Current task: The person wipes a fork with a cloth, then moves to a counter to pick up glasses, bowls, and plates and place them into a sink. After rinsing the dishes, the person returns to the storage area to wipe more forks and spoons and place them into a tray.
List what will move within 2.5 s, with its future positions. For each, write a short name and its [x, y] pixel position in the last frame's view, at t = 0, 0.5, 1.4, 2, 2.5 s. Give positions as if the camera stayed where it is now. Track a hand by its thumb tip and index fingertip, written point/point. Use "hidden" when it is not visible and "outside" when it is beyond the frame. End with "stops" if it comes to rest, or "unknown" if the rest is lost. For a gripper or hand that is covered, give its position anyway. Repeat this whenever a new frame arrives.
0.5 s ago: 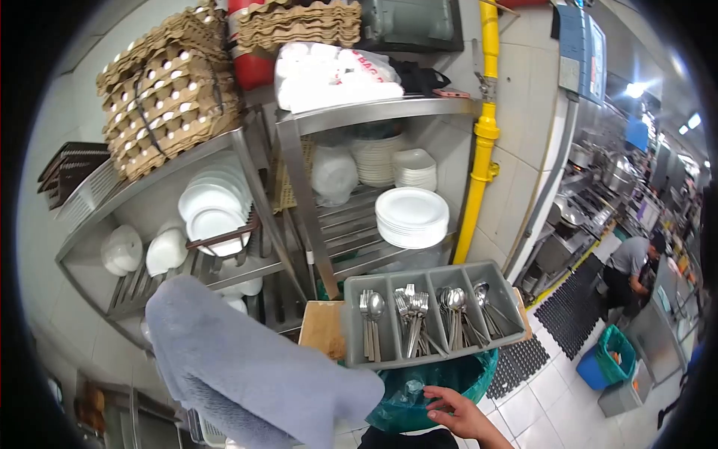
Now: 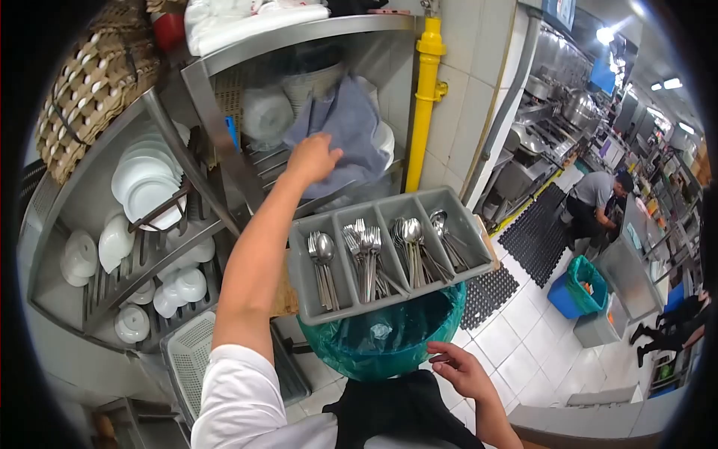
left hand: [340, 145]/[326, 127] [415, 316]/[416, 299] [389, 284]/[375, 255] [380, 279]/[362, 252] [369, 270]/[362, 242]
right hand: [435, 364]/[432, 342] [448, 319]/[443, 309] [454, 324]/[448, 314] [454, 328]/[446, 317] [462, 325]/[455, 315]

